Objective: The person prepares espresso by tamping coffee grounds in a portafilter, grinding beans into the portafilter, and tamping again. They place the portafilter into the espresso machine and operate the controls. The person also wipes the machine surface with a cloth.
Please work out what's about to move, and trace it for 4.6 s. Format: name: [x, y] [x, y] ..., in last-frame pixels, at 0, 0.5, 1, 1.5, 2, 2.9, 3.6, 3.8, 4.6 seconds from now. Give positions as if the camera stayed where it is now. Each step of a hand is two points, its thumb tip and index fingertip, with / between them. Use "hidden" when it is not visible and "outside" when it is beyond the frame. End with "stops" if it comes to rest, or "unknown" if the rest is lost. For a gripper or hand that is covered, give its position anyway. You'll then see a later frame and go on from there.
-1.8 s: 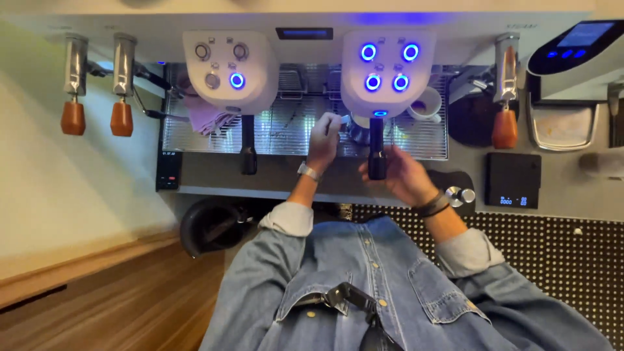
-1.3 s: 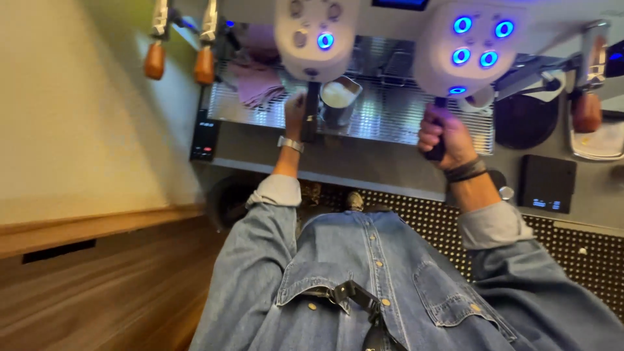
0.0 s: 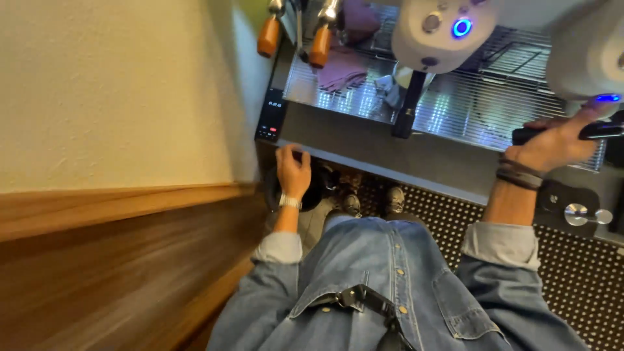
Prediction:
portafilter with black handle: [597, 131] outside outside outside outside [617, 144] [595, 137] [585, 138] [591, 141]
left hand: [305, 154]/[300, 148] [308, 135]/[287, 118] [372, 180]/[365, 164] [558, 138]/[554, 132] [590, 168]/[590, 152] [466, 244]/[473, 232] [459, 244]/[452, 240] [480, 246]/[474, 250] [471, 240]/[464, 243]
right hand: [600, 106]/[577, 108] [595, 113]/[568, 124] [600, 108]/[571, 126] [604, 140]/[583, 157] [608, 157]/[592, 183] [577, 159]/[579, 176] [560, 153]/[560, 169] [553, 154]/[551, 168] [560, 159]/[560, 174]

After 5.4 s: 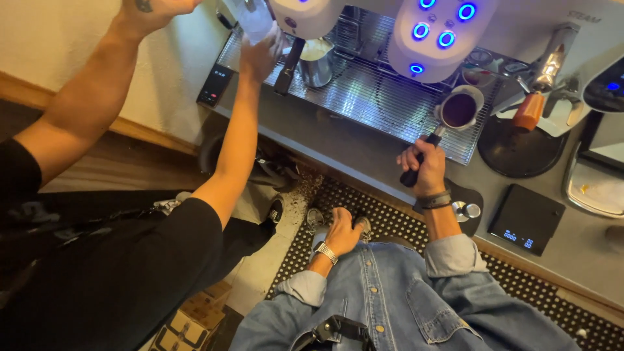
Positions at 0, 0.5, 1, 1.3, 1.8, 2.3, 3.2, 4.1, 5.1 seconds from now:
portafilter with black handle: [443, 128] [445, 128] [444, 130] [445, 131] [440, 137] [372, 160] [243, 158] [273, 171] [277, 199]
left hand: [361, 224]/[350, 219] [372, 230]/[358, 208] [372, 221]/[373, 228] [364, 226]/[363, 203] [359, 225]/[363, 215] [348, 226]/[343, 218] [289, 251]/[287, 250] [287, 184]/[283, 185] [262, 204]/[244, 175]
right hand: [419, 139]/[419, 155] [419, 142]/[420, 158] [418, 145]/[421, 161] [421, 146]/[423, 163] [417, 152]/[420, 166] [369, 183]/[370, 191] [244, 170]/[251, 166] [275, 179]/[273, 187] [275, 207]/[286, 214]

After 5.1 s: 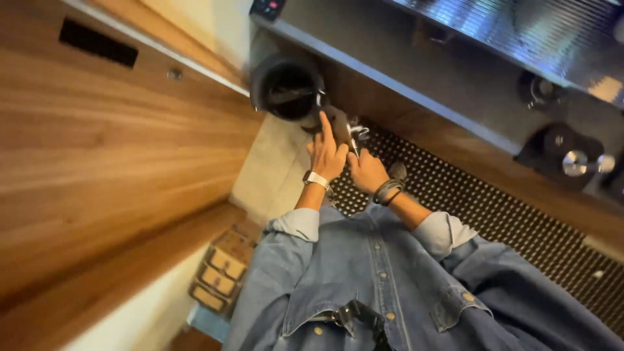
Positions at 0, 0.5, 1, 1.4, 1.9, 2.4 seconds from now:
portafilter with black handle: [353, 142] [358, 159] [368, 144] [382, 163] [373, 156] [375, 153]
dark brown cloth: [334, 124] [331, 136] [334, 121] [335, 146] [345, 130] [348, 134]
left hand: [343, 148]/[322, 113] [334, 146]/[322, 137] [357, 147]/[344, 112] [330, 150]/[325, 145] [359, 164]/[356, 137] [344, 141]/[347, 135]
right hand: [352, 151]/[361, 159] [361, 167]/[354, 181] [363, 160]/[375, 167] [384, 170]/[377, 183] [365, 163]/[366, 179] [380, 175]/[393, 170]

